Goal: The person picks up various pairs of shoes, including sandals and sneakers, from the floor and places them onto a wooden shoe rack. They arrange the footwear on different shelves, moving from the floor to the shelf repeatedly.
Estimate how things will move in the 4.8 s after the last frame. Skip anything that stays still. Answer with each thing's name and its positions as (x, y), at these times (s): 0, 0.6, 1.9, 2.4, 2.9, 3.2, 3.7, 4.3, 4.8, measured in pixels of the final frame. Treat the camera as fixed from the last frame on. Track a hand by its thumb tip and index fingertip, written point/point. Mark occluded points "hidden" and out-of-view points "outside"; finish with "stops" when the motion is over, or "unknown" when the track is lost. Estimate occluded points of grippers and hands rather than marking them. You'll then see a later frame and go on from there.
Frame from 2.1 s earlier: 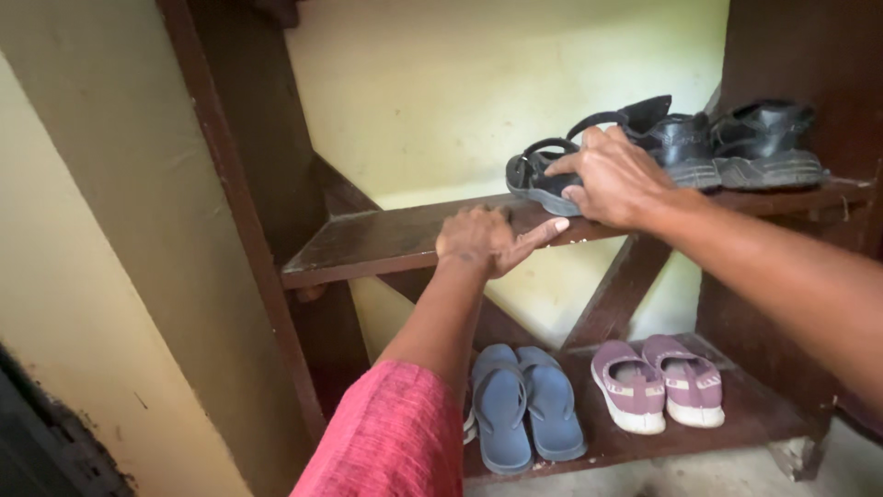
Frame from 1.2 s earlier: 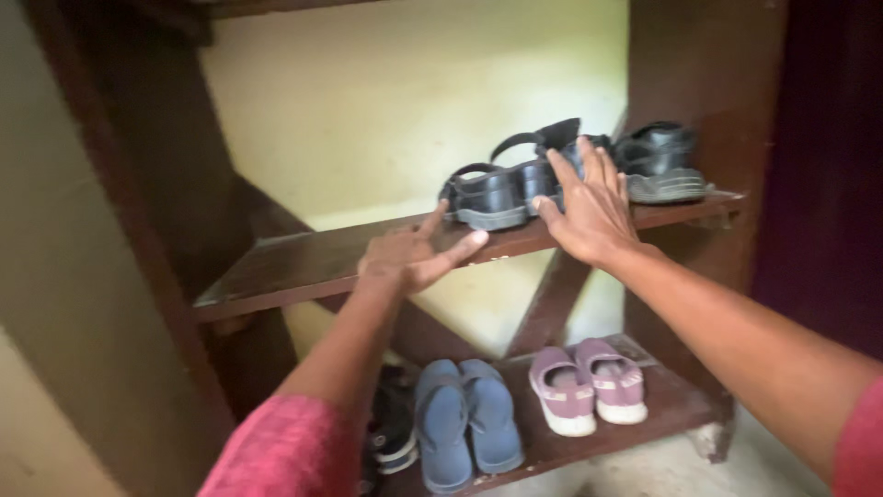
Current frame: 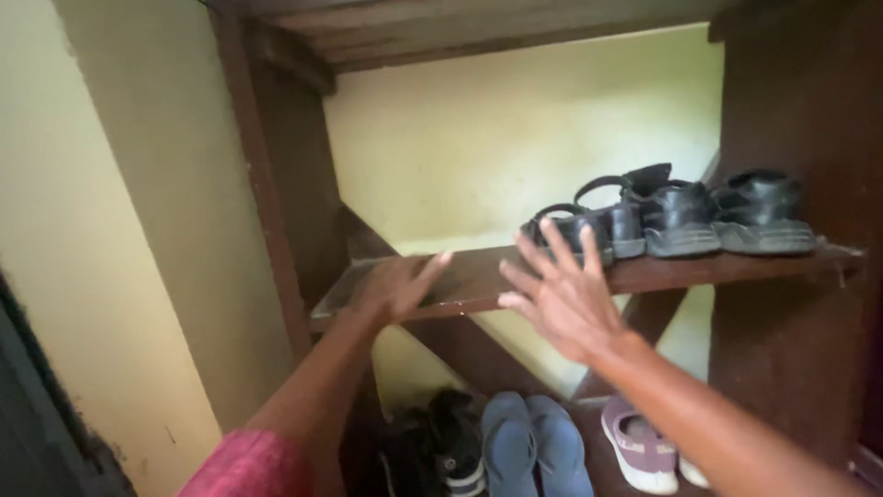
blue flip-flop: (508, 445) (508, 445) (508, 445) (495, 414) (490, 415) (494, 421) (495, 426) (471, 410) (471, 410)
blue flip-flop: (557, 447) (557, 447) (557, 447) (557, 447) (542, 432) (547, 432) (546, 433) (533, 422) (533, 422)
purple slip-on shoe: (639, 445) (639, 445) (639, 445) (639, 445) (639, 445) (639, 445) (639, 445) (620, 408) (613, 408)
purple slip-on shoe: (694, 467) (694, 467) (694, 467) (694, 467) (694, 467) (694, 467) (694, 467) (679, 405) (675, 403)
left hand: (448, 255)/(431, 258) (425, 264)/(385, 287) outside/(541, 407) outside/(518, 472) (517, 479)/(516, 464) (519, 496)/(518, 479) outside/(528, 475) (639, 467)/(643, 421) (653, 459)/(649, 424)
right hand: (507, 305)/(504, 264) (483, 294)/(492, 268) (625, 395)/(604, 361) (577, 477)/(567, 434) (566, 492)/(549, 457) (578, 493)/(557, 465) outside/(557, 478) (661, 469)/(641, 403) (685, 451)/(656, 402)

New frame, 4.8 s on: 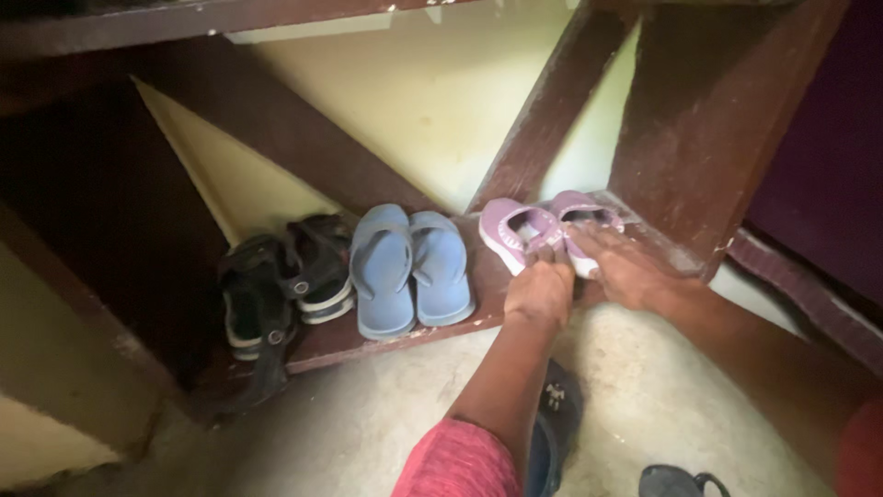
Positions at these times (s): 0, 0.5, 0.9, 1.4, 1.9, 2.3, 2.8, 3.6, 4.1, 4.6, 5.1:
purple slip-on shoe: (521, 235) (509, 215) (524, 224) (495, 231) stops
purple slip-on shoe: (586, 225) (569, 210) (611, 204) (562, 222) stops
left hand: (558, 283)/(557, 250) (551, 267)/(546, 220) (408, 281)/(405, 205) (194, 296)/(185, 270) (244, 306)/(232, 271) (294, 273)/(293, 264) (262, 299)/(269, 285) (382, 56)/(385, 1) outside outside outside
right hand: (590, 273)/(567, 226) (569, 243)/(559, 199) (537, 236)/(534, 192) (352, 248)/(339, 226) (283, 288)/(269, 259) (315, 304)/(307, 281) (267, 307)/(259, 250) (479, 2)/outside outside outside outside

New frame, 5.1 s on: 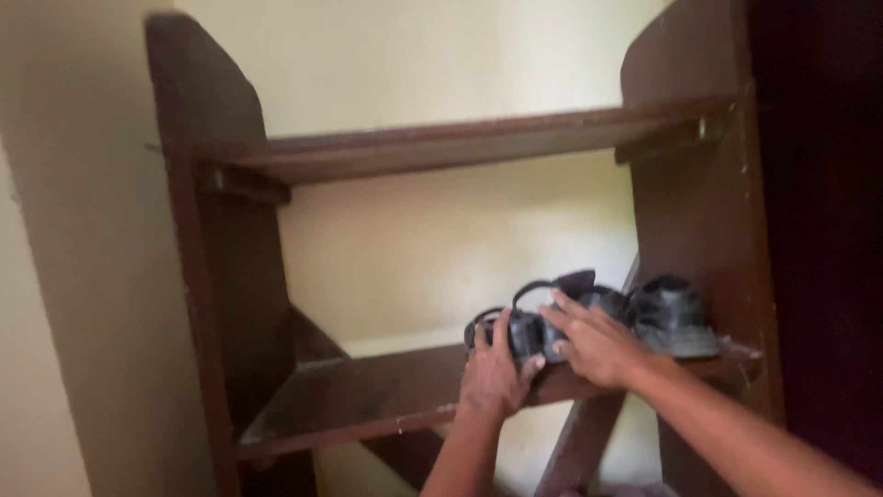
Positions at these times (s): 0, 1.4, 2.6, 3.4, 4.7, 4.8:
black strapped sandal with grey sole: (508, 337) (484, 342) (491, 343) (494, 347) (507, 352) (507, 352)
left hand: (543, 362)/(500, 308) (534, 376)/(493, 305) (515, 369)/(498, 314) (529, 375)/(489, 313) (629, 407)/(593, 328) (665, 415)/(629, 336)
right hand: (559, 347)/(546, 304) (560, 331)/(534, 315) (552, 354)/(534, 313) (619, 374)/(615, 320) (697, 386)/(691, 332) (686, 382)/(679, 332)

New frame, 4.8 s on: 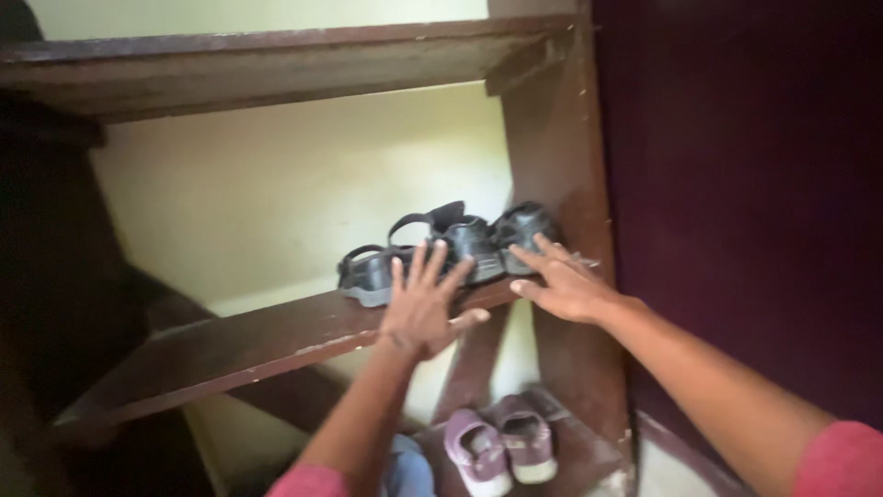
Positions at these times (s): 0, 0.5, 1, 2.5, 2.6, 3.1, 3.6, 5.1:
left hand: (490, 318)/(466, 252) (494, 336)/(465, 266) (501, 340)/(463, 257) (420, 374)/(371, 285) (421, 369)/(365, 286) (420, 355)/(368, 278) (418, 353)/(367, 281) (521, 362)/(491, 283)
right hand: (513, 289)/(515, 245) (502, 307)/(510, 255) (497, 323)/(502, 253) (429, 359)/(424, 283) (427, 361)/(423, 287) (427, 374)/(420, 290) (415, 376)/(419, 292) (515, 317)/(519, 263)

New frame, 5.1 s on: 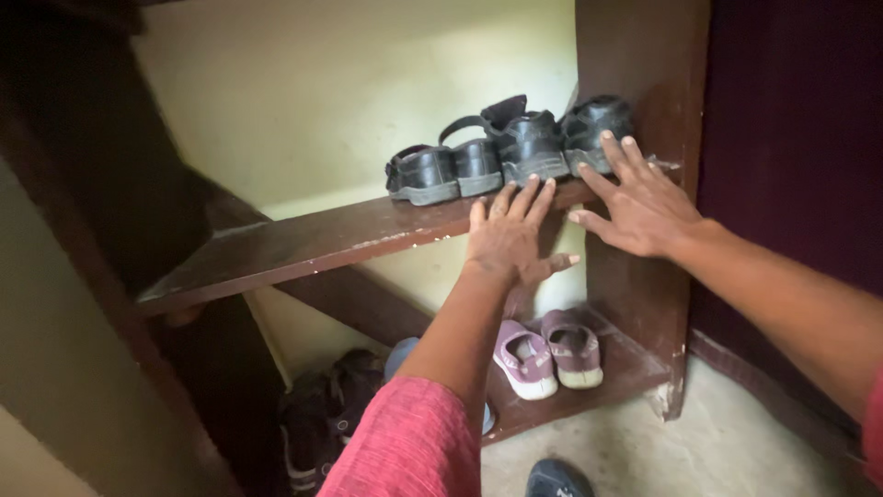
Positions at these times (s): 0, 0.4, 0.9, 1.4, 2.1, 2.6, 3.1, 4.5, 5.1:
left hand: (575, 263)/(548, 179) (579, 265)/(539, 184) (580, 274)/(531, 189) (559, 289)/(520, 191) (581, 281)/(561, 176) (551, 271)/(526, 155) (589, 255)/(564, 139) outside outside
right hand: (572, 218)/(581, 160) (562, 213)/(574, 169) (574, 219)/(579, 166) (594, 224)/(603, 176) (594, 245)/(589, 180) (584, 239)/(582, 173) (614, 240)/(605, 170) outside unknown

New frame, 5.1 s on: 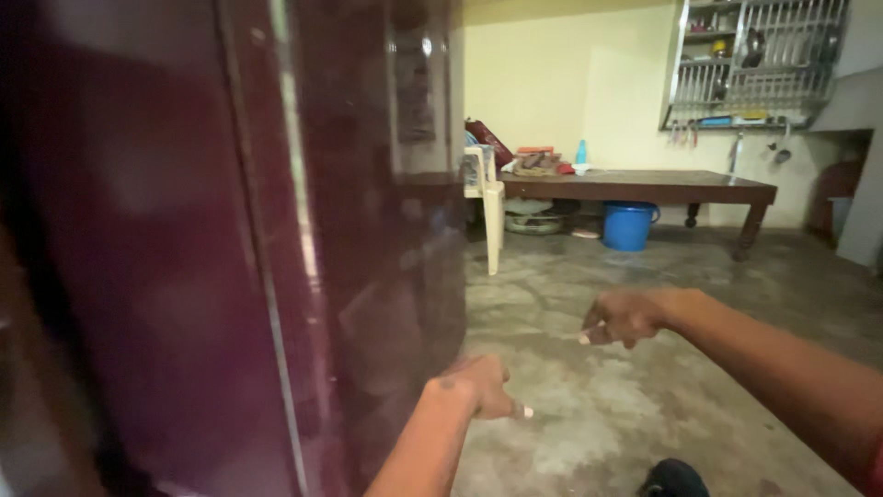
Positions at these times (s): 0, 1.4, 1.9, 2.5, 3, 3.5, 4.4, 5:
black sneaker with white sole: (673, 482) outside (619, 479) (448, 460) outside outside hidden hidden
left hand: (527, 420)/(499, 379) outside/(627, 485) (583, 478)/(568, 426) (436, 448)/(418, 399) outside/(61, 413) outside unknown
right hand: (582, 342)/(590, 340) outside (631, 450)/(642, 447) (468, 396)/(466, 402) (85, 444)/(116, 427) outside unknown

